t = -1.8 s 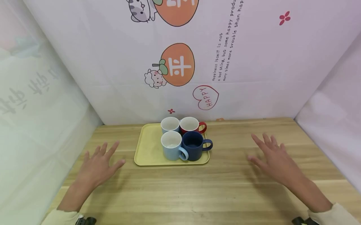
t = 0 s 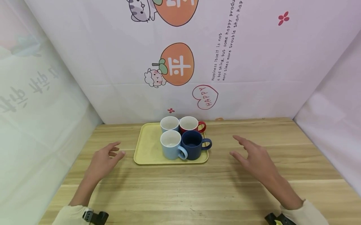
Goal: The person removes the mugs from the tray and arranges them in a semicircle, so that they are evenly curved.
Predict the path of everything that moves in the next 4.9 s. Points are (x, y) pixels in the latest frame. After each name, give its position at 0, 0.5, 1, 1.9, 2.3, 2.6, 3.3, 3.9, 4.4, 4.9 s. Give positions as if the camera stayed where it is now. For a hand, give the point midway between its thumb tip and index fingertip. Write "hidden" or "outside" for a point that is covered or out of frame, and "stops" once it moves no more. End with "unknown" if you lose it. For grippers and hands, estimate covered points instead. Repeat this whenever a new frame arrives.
left hand: (126, 147) (128, 150) (130, 151) (134, 151) (135, 152) (136, 151) (140, 151) (139, 152) (140, 154) (141, 155)
right hand: (236, 145) (228, 142) (225, 144) (212, 152) (205, 155) (201, 156) (200, 156) (198, 157) (201, 155) (205, 153)

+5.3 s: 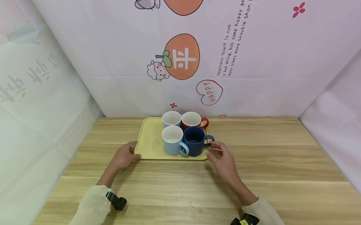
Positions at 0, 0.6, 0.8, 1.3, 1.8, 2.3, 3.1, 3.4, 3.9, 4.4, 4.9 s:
right hand: (212, 148) (218, 141) (217, 140) (214, 138) (212, 137) (210, 138) (210, 137) (210, 138) (211, 138) (212, 137) (215, 136)

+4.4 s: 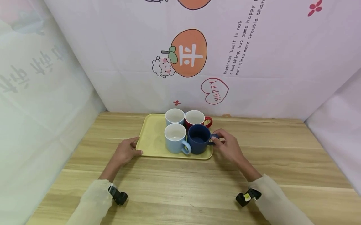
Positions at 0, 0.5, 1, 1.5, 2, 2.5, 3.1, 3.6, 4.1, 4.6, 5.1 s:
dark blue mug: (199, 139) (201, 138) (206, 139) (210, 147) (206, 162) (198, 173) (183, 196) (173, 211) outside outside outside
right hand: (215, 137) (218, 136) (224, 139) (229, 148) (225, 160) (219, 172) (205, 196) (197, 213) outside outside outside

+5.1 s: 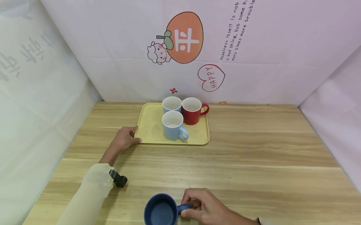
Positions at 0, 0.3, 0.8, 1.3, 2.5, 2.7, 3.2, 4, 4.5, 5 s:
right hand: (185, 212) (184, 213) (183, 215) (182, 215) (181, 184) (182, 180) (185, 170) (191, 154) (198, 144) (203, 135)

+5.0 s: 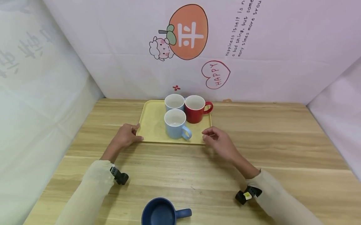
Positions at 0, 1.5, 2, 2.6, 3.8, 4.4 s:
right hand: (206, 134) (220, 104) (217, 102) (212, 104) (212, 108) (212, 110)

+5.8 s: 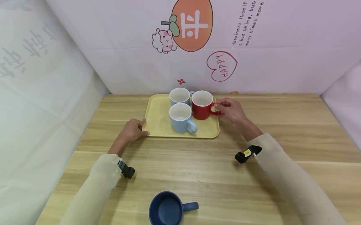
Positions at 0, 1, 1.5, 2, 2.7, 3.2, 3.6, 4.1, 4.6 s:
red mug with white interior: (202, 105) (203, 105) (203, 104) (209, 106) (215, 116) (217, 125) (215, 135) (210, 151) (201, 167)
right hand: (219, 105) (219, 106) (221, 105) (227, 108) (235, 118) (238, 127) (237, 138) (232, 153) (223, 167)

